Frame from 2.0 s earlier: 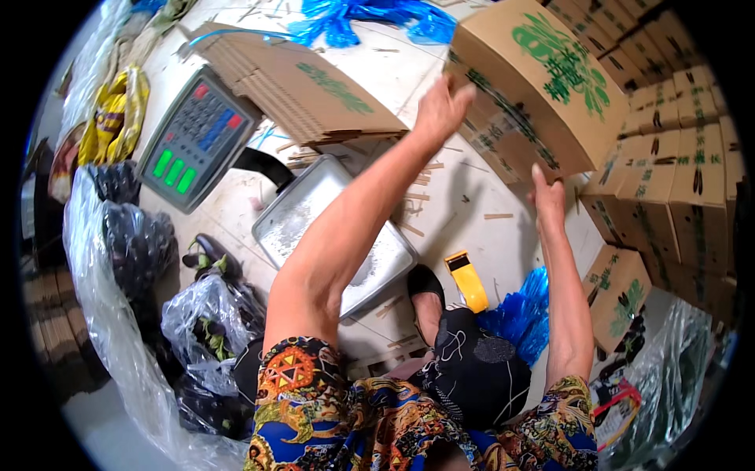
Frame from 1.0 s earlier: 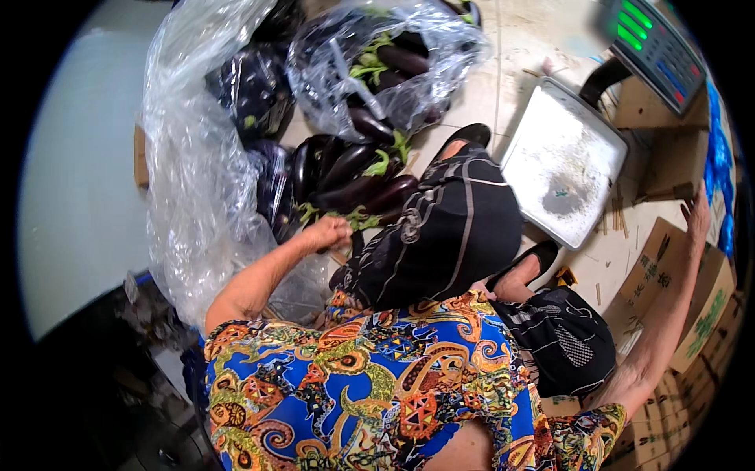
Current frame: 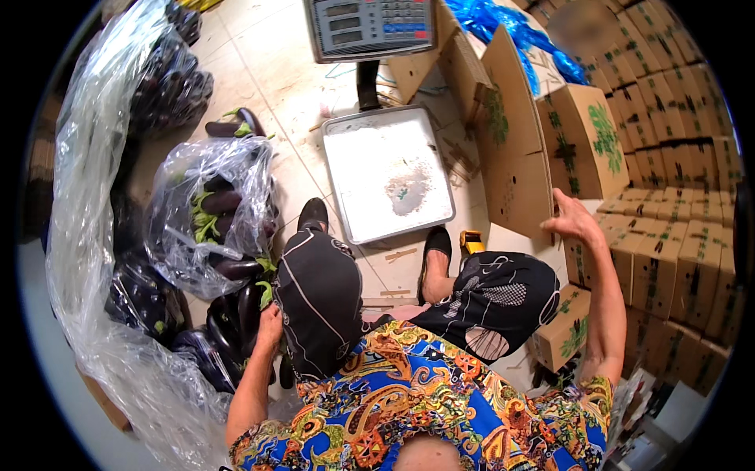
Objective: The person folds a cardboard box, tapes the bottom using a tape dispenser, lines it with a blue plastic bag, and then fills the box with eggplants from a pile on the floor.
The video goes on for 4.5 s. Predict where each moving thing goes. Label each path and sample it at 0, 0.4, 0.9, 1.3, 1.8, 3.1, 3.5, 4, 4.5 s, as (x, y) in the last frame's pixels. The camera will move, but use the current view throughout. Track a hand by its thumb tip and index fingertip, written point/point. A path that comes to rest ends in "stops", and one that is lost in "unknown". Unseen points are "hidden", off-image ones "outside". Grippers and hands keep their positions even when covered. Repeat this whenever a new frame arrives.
cardboard box with green print: (514, 139) (550, 129) (527, 130) (429, 186) (430, 186) (460, 177) (449, 157) (434, 173) (445, 168)
left hand: (284, 308)/(290, 305) (288, 291)/(291, 288) (276, 139)/(284, 124) (368, 57)/(337, 56) (360, 79)/(344, 52) (402, 194)/(380, 199) (393, 193)/(379, 189) (389, 189)/(374, 187) (354, 150)/(333, 104)
right hand: (549, 215)/(550, 194) (575, 183)/(578, 179) (584, 304)/(591, 285) (491, 284)/(493, 257) (494, 243)/(487, 233) (531, 149)/(529, 134) (533, 162)/(533, 159) (421, 194)/(412, 156) (411, 193)/(397, 157)

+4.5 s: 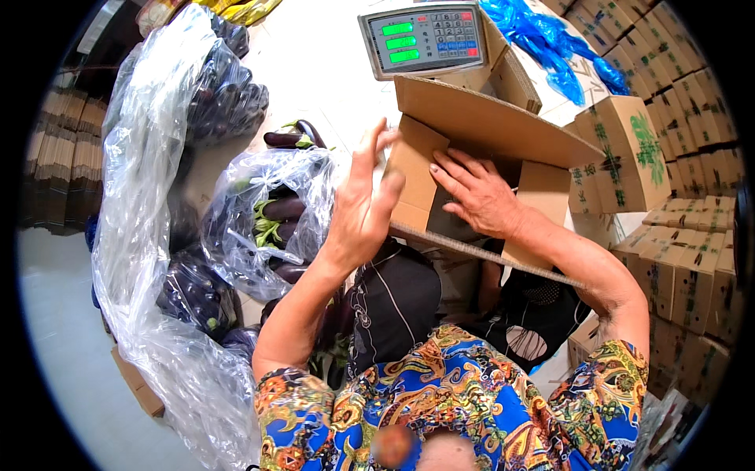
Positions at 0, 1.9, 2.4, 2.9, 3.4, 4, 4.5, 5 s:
cardboard box with green print: (484, 183) (473, 202) (437, 181) (450, 185) (456, 180) (456, 193) stops
yellow tape dispenser: hidden hidden (513, 250) (587, 245) (598, 168) (521, 163) (516, 164) (491, 159)
left hand: (401, 174)/(377, 122) (402, 116)/(399, 110) (371, 99)/(369, 96) (384, 101)/(383, 98) (410, 107)/(408, 100) (438, 106)/(430, 97) (463, 128)/(482, 141) (450, 127)/(461, 138)
right hand: (450, 206)/(438, 171) (515, 198)/(521, 157) (498, 268)/(522, 258) (584, 259)/(582, 249) (562, 215)/(594, 154) (516, 203)/(537, 148) (515, 205)/(538, 152) (499, 200)/(519, 142)

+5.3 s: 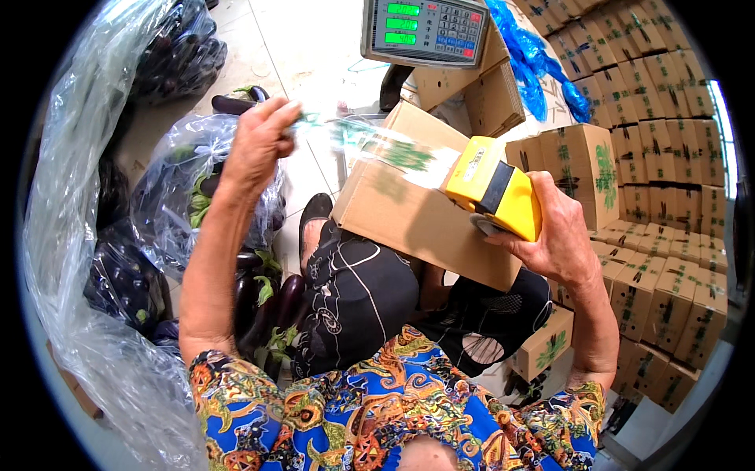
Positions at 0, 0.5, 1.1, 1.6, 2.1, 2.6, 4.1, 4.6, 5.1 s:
cardboard box with green print: (427, 200) (427, 200) (421, 198) (415, 198) (431, 201) (450, 201) (450, 204) (445, 196) (425, 189)
yellow tape dispenser: (493, 188) (456, 182) (459, 184) (464, 188) (458, 187) (531, 253) (448, 237) (475, 262) (488, 259)
left hand: (301, 103)/(300, 117) (329, 146)/(327, 158) (352, 165)/(343, 172) (366, 129)/(365, 126) (409, 114)/(394, 80) (393, 103)/(382, 75) (387, 100)/(378, 75) (385, 93)/(370, 72) (369, 83)/(352, 69)
right hand: (493, 236)/(521, 176) (476, 221)/(495, 173) (468, 217)/(489, 166) (473, 223)/(493, 172) (487, 226)/(503, 178) (536, 277)/(554, 247) (454, 252)/(457, 239) (481, 240)/(488, 239) (449, 192)/(460, 181)

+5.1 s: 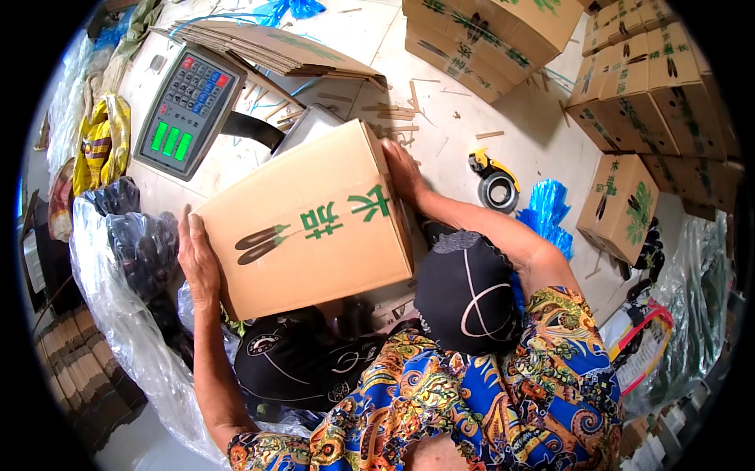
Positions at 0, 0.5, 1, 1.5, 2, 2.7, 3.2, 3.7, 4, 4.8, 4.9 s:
cardboard box with green print: (303, 221) (318, 209) (332, 240) (349, 231) (352, 213) (345, 227) stops
blue plastic bag: hidden hidden hidden hidden hidden hidden (532, 237) (539, 234) (543, 244) (434, 245) (441, 240)
left hand: (190, 218)/(189, 205) (209, 247)/(219, 229) (257, 220)/(249, 207) (249, 226)/(265, 216) (319, 210)/(324, 203) (304, 266)/(302, 244) (360, 267)/(361, 246) (439, 291)/(442, 275) (496, 294)/(508, 271) (306, 242)/(304, 236) (310, 252)/(308, 238)
right hand: (377, 160)/(378, 140) (397, 93)/(377, 82) (377, 341)/(365, 332) (383, 171)/(382, 152) (390, 164)/(391, 160) (567, 174)/(562, 169) (513, 280)/(520, 280) (538, 250)/(541, 253) (563, 223)/(563, 226) (529, 226)/(525, 212) (518, 222)/(512, 201)

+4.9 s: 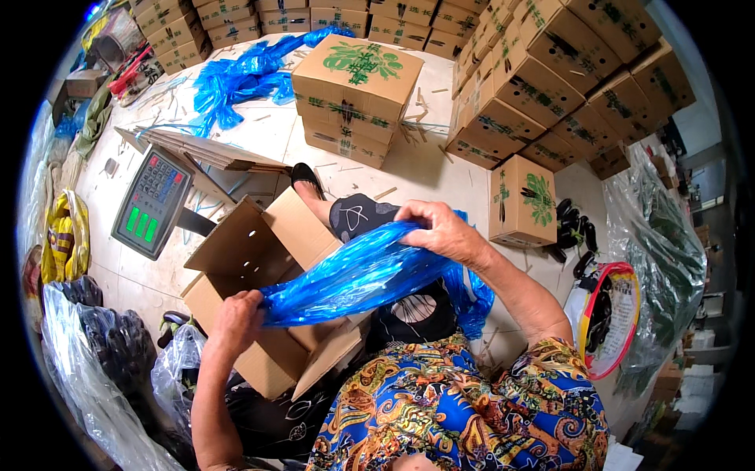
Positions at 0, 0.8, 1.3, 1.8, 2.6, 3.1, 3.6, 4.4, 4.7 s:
blue plastic bag: (354, 277) (279, 264) (260, 291) (260, 301) (322, 326) (296, 323) (294, 312) (280, 304) (279, 304)
left hand: (259, 314)/(256, 302) (228, 271)/(229, 279) (223, 276)/(233, 259) (154, 266)/(164, 269) (233, 295)/(221, 271) (187, 279)/(185, 278) (174, 267)/(178, 260) (175, 270)/(178, 262) (214, 264)/(219, 257)
right hand: (404, 241)/(396, 229) (319, 229)/(310, 211) (315, 289)/(308, 281) (410, 308)/(409, 304) (438, 337)/(403, 321) (435, 351)/(427, 336) (426, 334)/(403, 313) (227, 254)/(234, 249) (230, 266)/(237, 262)

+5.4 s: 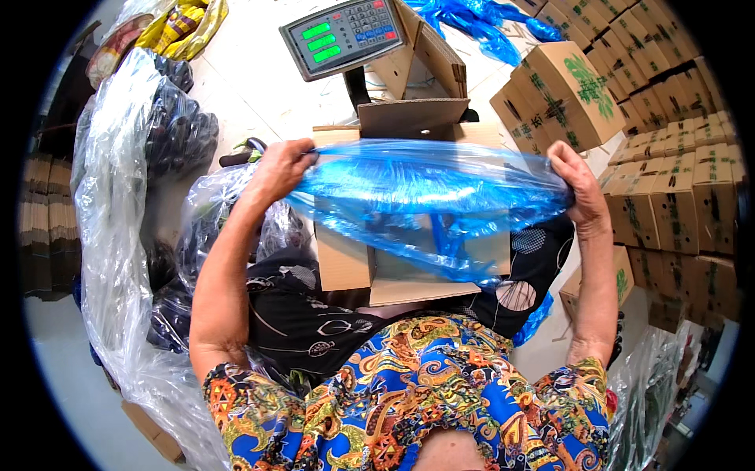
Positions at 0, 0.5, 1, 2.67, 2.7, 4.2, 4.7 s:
blue plastic bag: (427, 200) (405, 175) (407, 178) (411, 210) (408, 206) (410, 203) (421, 201)
left hand: (317, 155)/(309, 161) (292, 110)/(290, 119) (305, 158)/(304, 158) (342, 330)/(352, 321) (346, 325)/(356, 315) (362, 179)/(365, 150) (329, 176)/(327, 161)
right hand: (552, 156)/(550, 160) (526, 104)/(521, 106) (498, 150)/(504, 154) (513, 286)/(512, 286) (509, 282)/(508, 282) (424, 204)/(411, 174) (494, 221)/(484, 212)

